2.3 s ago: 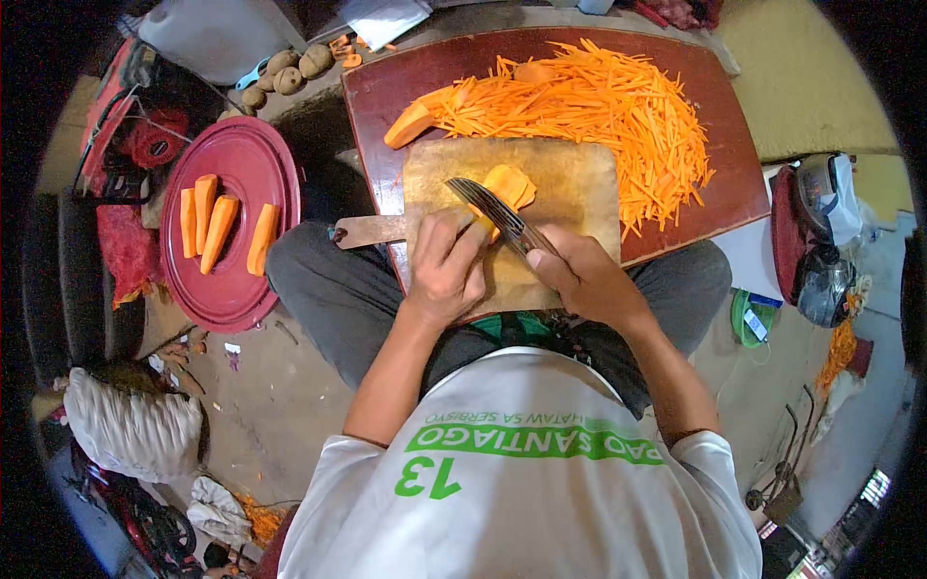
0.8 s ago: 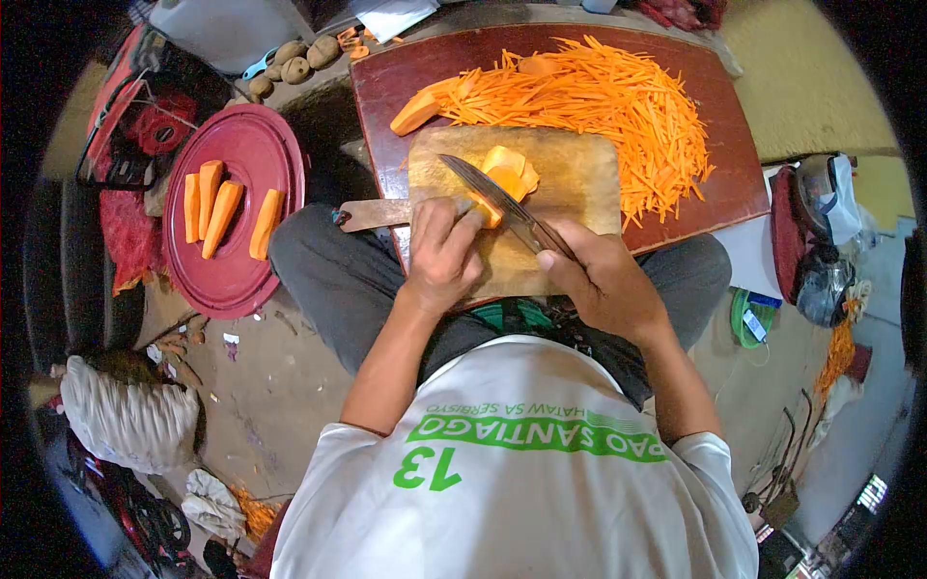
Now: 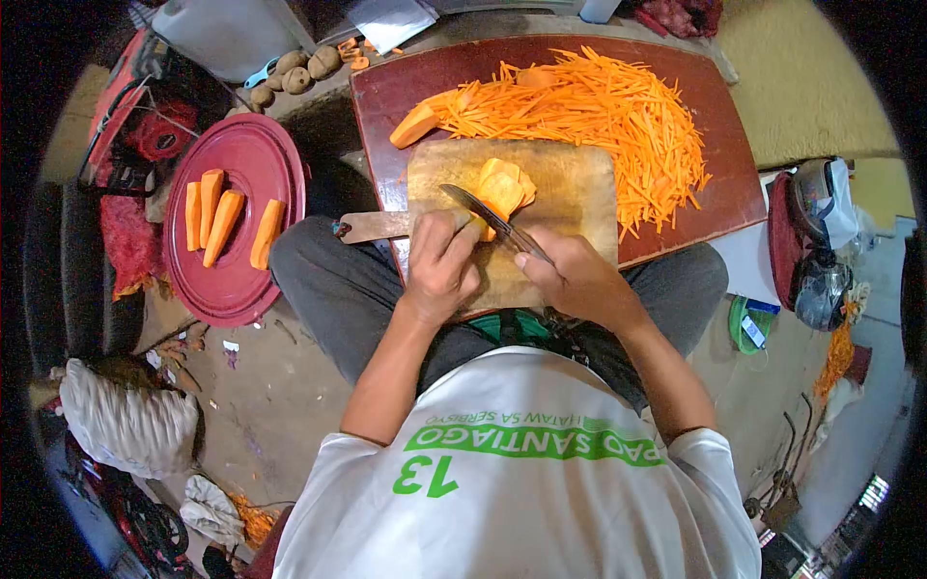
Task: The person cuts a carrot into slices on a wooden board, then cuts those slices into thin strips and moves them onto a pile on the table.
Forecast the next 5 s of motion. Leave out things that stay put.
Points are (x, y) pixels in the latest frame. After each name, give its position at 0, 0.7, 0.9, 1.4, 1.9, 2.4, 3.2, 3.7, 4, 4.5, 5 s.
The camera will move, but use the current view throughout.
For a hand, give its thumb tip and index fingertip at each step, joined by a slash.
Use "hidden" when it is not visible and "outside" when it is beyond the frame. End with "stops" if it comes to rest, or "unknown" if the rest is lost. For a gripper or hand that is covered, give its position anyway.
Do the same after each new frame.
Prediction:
kitchen knife: (500, 226) (493, 222) (497, 215) (497, 213) (495, 221) (482, 221) (533, 241) (495, 246) (525, 222) (535, 240) (535, 274)
peeled carrot chunk: (482, 226) (478, 226) (479, 223) (480, 221) (479, 226) (474, 228) (470, 235) (464, 243) (466, 241) (476, 236) (483, 239)
stack of carrot slices: (505, 187) (505, 187) (505, 187) (505, 187) (505, 187) (505, 187) (505, 187) (505, 187) (512, 179) (559, 186) (559, 186)
left hand: (467, 254)/(479, 225) (465, 260)/(476, 228) (469, 261)/(475, 228) (468, 257)/(479, 229) (470, 261)/(478, 230) (470, 254)/(478, 229) (476, 247)/(462, 236) (476, 263)/(465, 237) (481, 260)/(460, 229) (486, 257)/(473, 227) (484, 251)/(471, 230)
right hand: (524, 259)/(524, 252) (527, 267)/(519, 249) (531, 266)/(524, 244) (532, 266)/(521, 236) (529, 270)/(524, 251) (509, 255)/(504, 238) (557, 290)/(555, 276) (521, 281)/(514, 267) (554, 255)/(548, 242) (565, 285)/(555, 263) (557, 322)/(552, 285)

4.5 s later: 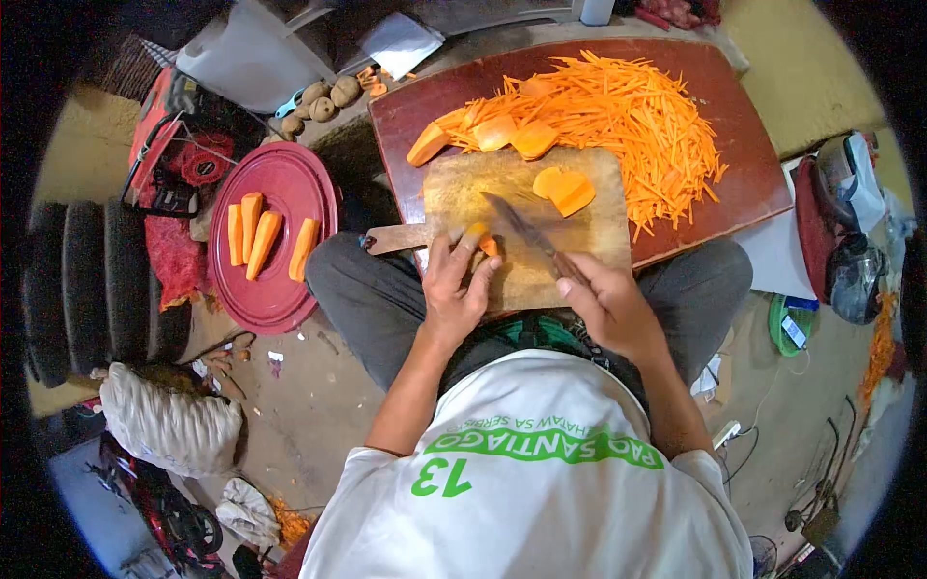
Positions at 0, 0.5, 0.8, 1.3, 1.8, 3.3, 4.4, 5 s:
kitchen knife: (535, 240) (533, 272) (524, 275) (519, 266) (516, 274) (564, 271) (553, 210) (590, 263)
peeled carrot chunk: (484, 242) (489, 243) (489, 238) (486, 237) (487, 239) (482, 237) hidden (481, 188)
stack of carrot slices: (563, 190) (563, 190) (563, 190) (563, 190) (563, 190) (563, 190) (525, 178) (500, 168)
left hand: (495, 261)/(479, 233) (492, 256)/(477, 236) (492, 257)/(479, 239) (489, 250)/(476, 232) (490, 253)/(479, 240) (468, 250)/(463, 231) (516, 208)/(510, 175) (495, 204)/(479, 161)
right hand: (565, 282)/(557, 262) (555, 317)/(552, 282) (551, 325)/(549, 292) (541, 315)/(540, 282) (537, 324)/(541, 290) (576, 311)/(581, 285) (552, 237)/(551, 214) (597, 313)/(599, 273)

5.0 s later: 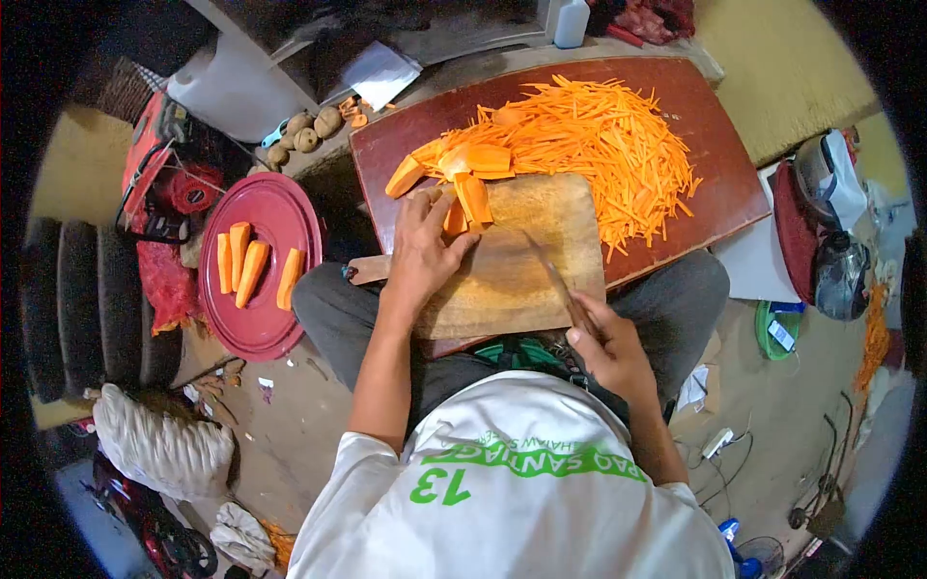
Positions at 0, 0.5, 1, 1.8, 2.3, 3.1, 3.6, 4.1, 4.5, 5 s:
kitchen knife: (561, 287) (551, 282) (537, 272) (552, 316) (521, 274) (514, 277) (507, 278) (522, 292) (512, 281) (511, 284)
peeled carrot chunk: (455, 219) (460, 255) (508, 281) (508, 268) (504, 262) (501, 266) hidden hidden hidden hidden
left hand: (468, 233)/(451, 192) (474, 275)/(457, 238) (520, 307)/(509, 284) (510, 311)/(517, 288) (511, 309)/(519, 286) (507, 305)/(514, 286) (505, 305)/(509, 288) (505, 305)/(507, 286) (496, 310)/(501, 284) (494, 318)/(498, 284)
right hand: (569, 334)/(571, 295) (570, 316)/(568, 294) (555, 309)/(554, 280) (570, 363)/(573, 321) (538, 314)/(535, 283) (530, 313)/(528, 284) (528, 319)/(525, 286) (539, 324)/(538, 297) (528, 315)/(524, 286) (532, 318)/(531, 288)

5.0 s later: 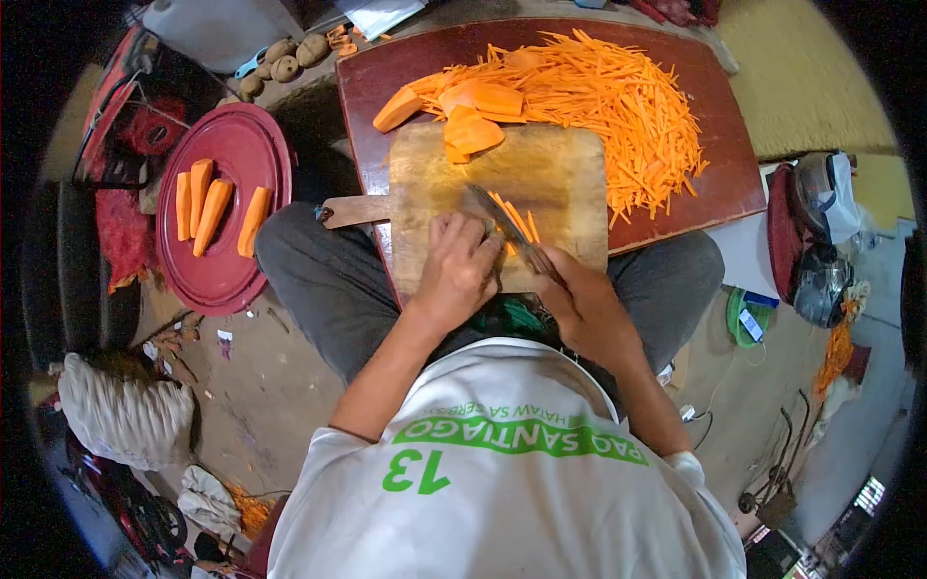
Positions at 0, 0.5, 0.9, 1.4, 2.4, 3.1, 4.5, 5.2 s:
kitchen knife: (517, 240) (526, 251) (516, 239) (519, 230) (543, 236) (515, 267) (662, 173) (582, 206)
small bunch of carrot strips: (516, 220) (516, 220) (516, 220) (516, 220) (516, 220) (515, 226) (593, 90) hidden
left hand: (487, 275)/(499, 239) (489, 271)/(498, 239) (489, 271)/(496, 240) (488, 256)/(491, 240) (497, 240)/(494, 231) (467, 220)/(456, 215) (611, 88)/(624, 77) (479, 156)/(463, 124)
right hand: (540, 281)/(538, 247) (549, 293)/(544, 263) (543, 284)/(541, 258) (542, 274)/(539, 246) (558, 291)/(559, 259) (547, 322)/(547, 283) (661, 221)/(673, 190) (604, 258)/(600, 229)

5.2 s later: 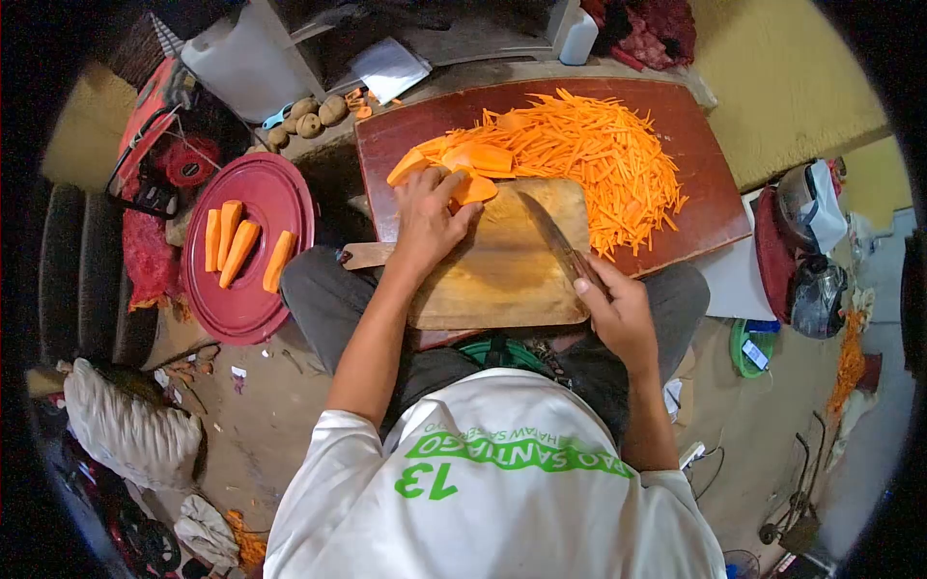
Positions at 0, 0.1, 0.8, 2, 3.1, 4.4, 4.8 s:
kitchen knife: (561, 243) (559, 252) (553, 262) (525, 299) (533, 303) (519, 308) (508, 297)
stack of carrot slices: (472, 188) (472, 188) (492, 246) (496, 281) (497, 276) (488, 270) (485, 272)
left hand: (475, 208)/(461, 181) (475, 207)/(462, 181) (509, 275)/(488, 256) (487, 303)/(494, 279) (498, 308)/(502, 290) (489, 313)/(499, 290) (485, 315)/(497, 287)
right hand: (581, 285)/(579, 262) (577, 287)/(574, 266) (568, 296)/(561, 278) (542, 335)/(541, 300) (548, 345)/(547, 310) (533, 344)/(532, 315) (522, 339)/(525, 313)

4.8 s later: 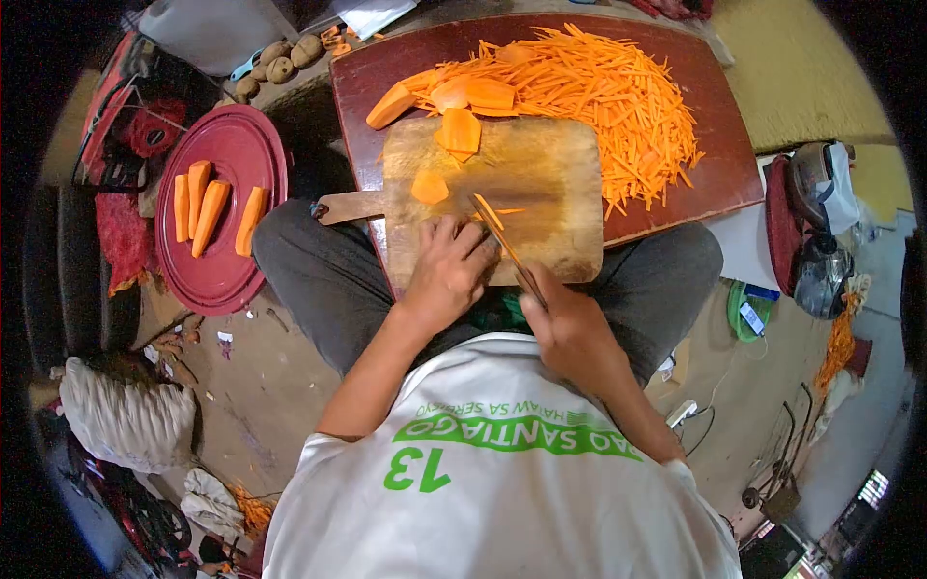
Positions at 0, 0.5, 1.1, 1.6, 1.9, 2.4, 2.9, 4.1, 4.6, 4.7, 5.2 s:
kitchen knife: (510, 255) (487, 242) (511, 265) (509, 265) (503, 244) (507, 254) (502, 253) (492, 240) (469, 198) (474, 198) (513, 265)
stack of carrot slices: (482, 224) (483, 231) (485, 245) (487, 253) (490, 247) (488, 246) (487, 245) hidden hidden hidden hidden
small rounded carrot slice: (429, 185) (429, 185) (429, 185) (429, 185) (429, 185) (429, 185) (429, 185) (429, 185) (429, 185) (429, 185) (431, 216)
left hand: (482, 273)/(497, 242) (476, 281)/(492, 246) (471, 272)/(484, 245) (468, 272)/(482, 247) (469, 272)/(485, 238) (464, 265)/(478, 237) (467, 258)/(475, 237) (467, 258)/(474, 237) (488, 250)/(482, 234) (489, 247)/(482, 234) (439, 230)/(428, 200)
right hand: (526, 305)/(529, 274) (507, 298)/(508, 255) (531, 310)/(530, 276) (524, 304)/(525, 273) (523, 286)/(518, 255) (529, 287)/(523, 259) (517, 285)/(517, 260) (513, 275)/(505, 248) (505, 235)/(493, 207) (507, 238)/(494, 210) (547, 310)/(540, 281)

